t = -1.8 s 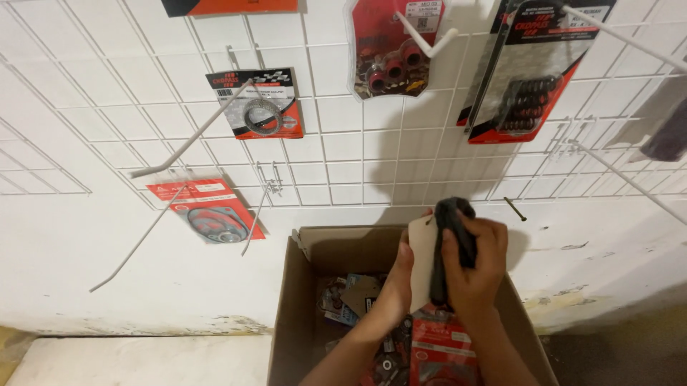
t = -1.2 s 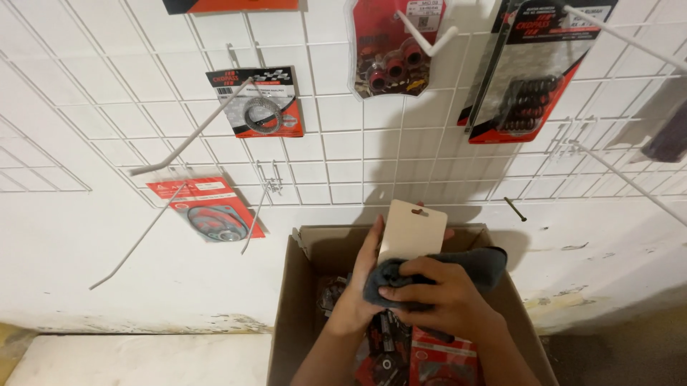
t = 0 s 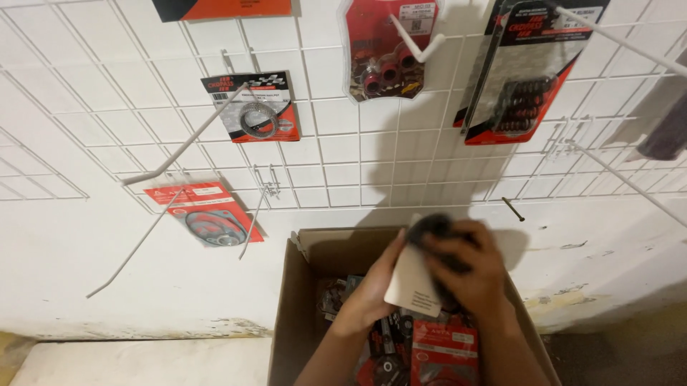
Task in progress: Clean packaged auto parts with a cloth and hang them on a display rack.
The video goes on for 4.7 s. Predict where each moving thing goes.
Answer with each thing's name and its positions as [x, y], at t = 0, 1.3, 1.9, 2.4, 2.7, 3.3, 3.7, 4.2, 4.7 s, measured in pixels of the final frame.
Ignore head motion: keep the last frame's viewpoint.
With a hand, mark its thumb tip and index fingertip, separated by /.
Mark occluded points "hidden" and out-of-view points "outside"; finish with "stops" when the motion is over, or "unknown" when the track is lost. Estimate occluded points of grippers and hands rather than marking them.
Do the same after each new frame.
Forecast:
black and red auto part blister pack: [414, 273] [415, 263] [414, 257] [422, 247] [409, 237] [421, 253] [423, 256] [429, 270] [429, 271]
dark gray cloth: [440, 252] [437, 249] [422, 266] [457, 273] [471, 252] [451, 241] [445, 241] [429, 247] [437, 243]
left hand: [400, 235]/[430, 246] [396, 241]/[412, 229] [404, 253]/[418, 215] [427, 261]/[387, 201] [414, 247]/[419, 242] [427, 265]/[432, 261] [428, 266]/[432, 263] [424, 281]/[433, 271] [422, 275]/[429, 270]
right hand: [423, 262]/[428, 247] [423, 247]/[436, 230] [406, 275]/[429, 245] [447, 255]/[464, 226] [477, 238]/[482, 213] [450, 251]/[440, 234] [449, 252]/[437, 238] [436, 265]/[420, 248] [443, 264]/[426, 249]

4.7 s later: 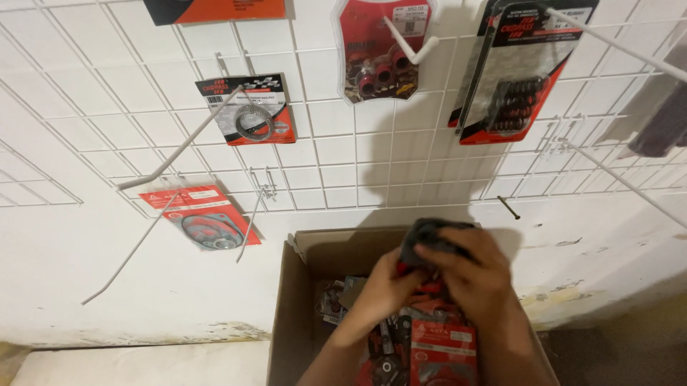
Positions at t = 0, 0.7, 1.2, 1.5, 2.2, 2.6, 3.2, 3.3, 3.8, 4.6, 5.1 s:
black and red auto part blister pack: [427, 270] [401, 235] [405, 238] [393, 231] [403, 243] [415, 250] [420, 260] [420, 249] [410, 246] [420, 253] [419, 255]
dark gray cloth: [435, 242] [440, 253] [445, 255] [403, 284] [437, 266] [441, 268] [434, 261] [421, 276] [437, 270] [451, 244] [453, 242]
left hand: [420, 274]/[427, 269] [373, 227]/[404, 223] [377, 230]/[415, 222] [354, 228]/[406, 207] [376, 235]/[416, 226] [391, 241]/[429, 240] [401, 242]/[433, 246] [398, 239]/[432, 247] [385, 233]/[420, 234] [395, 233]/[429, 230] [395, 235]/[432, 242]
right hand: [441, 263]/[424, 248] [436, 257]/[430, 239] [439, 250]/[438, 232] [405, 300]/[389, 280] [436, 266]/[429, 245] [442, 272]/[425, 254] [440, 271]/[424, 257] [425, 292]/[405, 284] [433, 270]/[424, 255] [444, 250]/[434, 233] [455, 252]/[440, 232]

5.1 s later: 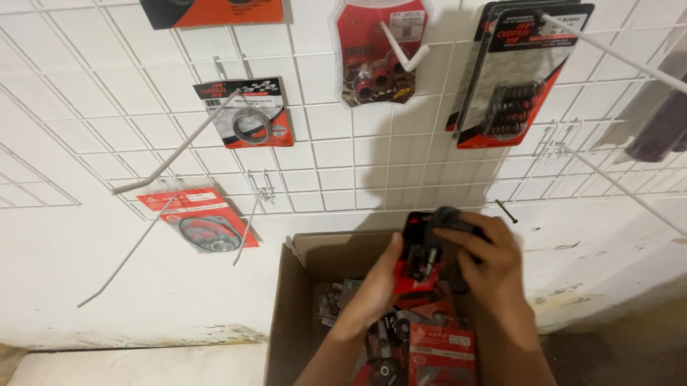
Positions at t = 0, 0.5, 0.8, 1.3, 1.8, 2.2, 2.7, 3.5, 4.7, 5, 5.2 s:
black and red auto part blister pack: [419, 255] [425, 265] [424, 258] [426, 267] [416, 253] [416, 253] [417, 254] [413, 251] [377, 228] [384, 230] [399, 237]
dark gray cloth: [452, 241] [437, 245] [450, 244] [441, 247] [459, 243] [459, 245] [455, 245] [434, 266] [424, 266] [419, 277] [441, 258]
left hand: [394, 235]/[432, 242] [405, 240]/[437, 244] [398, 237]/[436, 253] [403, 241]/[437, 247] [390, 233]/[428, 242] [389, 233]/[429, 241] [391, 234]/[431, 241] [386, 234]/[415, 229] [356, 222]/[379, 196] [360, 224]/[398, 205] [377, 230]/[405, 224]
right hand: [454, 252]/[439, 232] [438, 252]/[427, 237] [456, 253]/[437, 234] [443, 256]/[430, 238] [458, 252]/[446, 231] [458, 253]/[447, 233] [453, 252]/[442, 234] [442, 276]/[421, 262] [421, 277]/[403, 259] [411, 283]/[401, 263] [442, 259]/[432, 240]

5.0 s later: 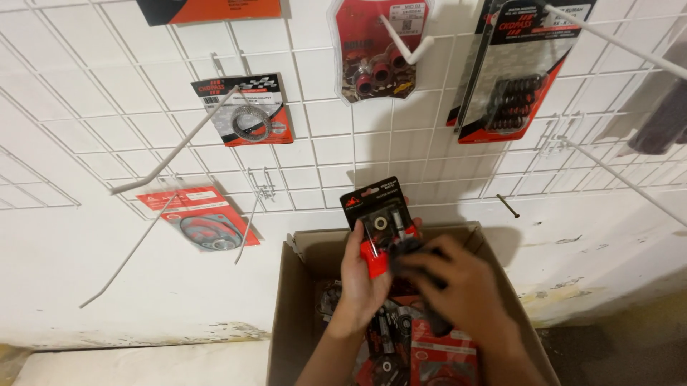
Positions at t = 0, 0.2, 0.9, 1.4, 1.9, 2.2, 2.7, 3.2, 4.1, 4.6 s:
black and red auto part blister pack: [383, 227] [399, 234] [418, 249] [421, 250] [424, 252] [418, 251] [426, 255] [426, 255] [437, 266] [436, 258]
dark gray cloth: [419, 273] [441, 254] [450, 245] [444, 248] [449, 244] [442, 267] [448, 249] [454, 253] [445, 245] [470, 249]
left hand: [359, 221]/[397, 202] [377, 227]/[404, 221] [398, 240]/[421, 230] [399, 236]/[430, 236] [399, 236]/[431, 237] [393, 237]/[425, 230] [406, 240]/[434, 228] [399, 243]/[417, 237] [415, 248]/[444, 237] [399, 243]/[433, 232]
right hand: [411, 279]/[401, 260] [442, 256]/[431, 236] [451, 251]/[443, 232] [445, 257]/[437, 225] [446, 248]/[436, 224] [445, 275]/[425, 259] [454, 261]/[435, 238] [452, 263]/[437, 246] [444, 252]/[436, 231] [462, 252]/[452, 234]

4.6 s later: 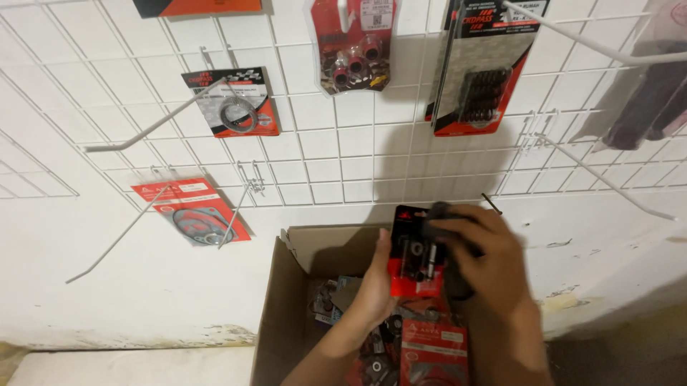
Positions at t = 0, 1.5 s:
black and red auto part blister pack: [419, 252] [380, 227]
dark gray cloth: [451, 242] [423, 283]
left hand: [382, 236]/[418, 227] [365, 223]/[395, 213]
right hand: [443, 245]/[433, 227] [406, 281]/[400, 261]

